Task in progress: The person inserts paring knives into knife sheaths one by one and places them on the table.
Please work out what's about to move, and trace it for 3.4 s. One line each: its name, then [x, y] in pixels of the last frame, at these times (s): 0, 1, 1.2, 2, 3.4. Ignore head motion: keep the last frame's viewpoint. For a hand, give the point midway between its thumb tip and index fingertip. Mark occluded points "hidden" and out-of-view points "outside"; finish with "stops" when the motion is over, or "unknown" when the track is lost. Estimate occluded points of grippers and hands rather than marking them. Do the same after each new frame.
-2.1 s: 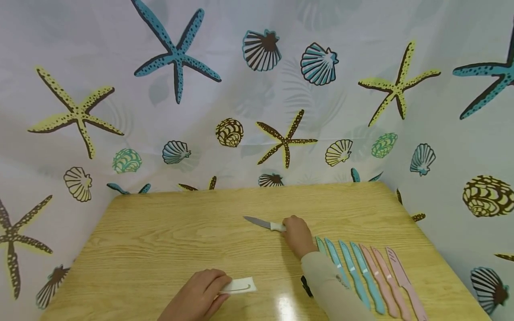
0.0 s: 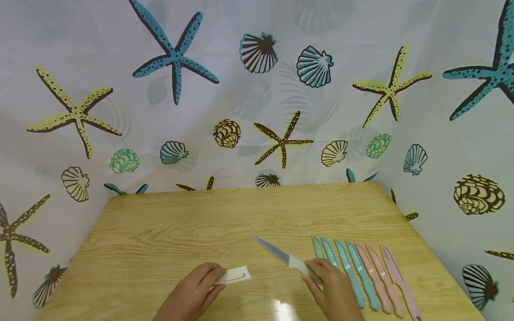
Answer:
paring knife with pale handle: [289, 260] [288, 294] [289, 294] [292, 293] hidden
right hand: [302, 266] [301, 297] [302, 295] [308, 292] unknown

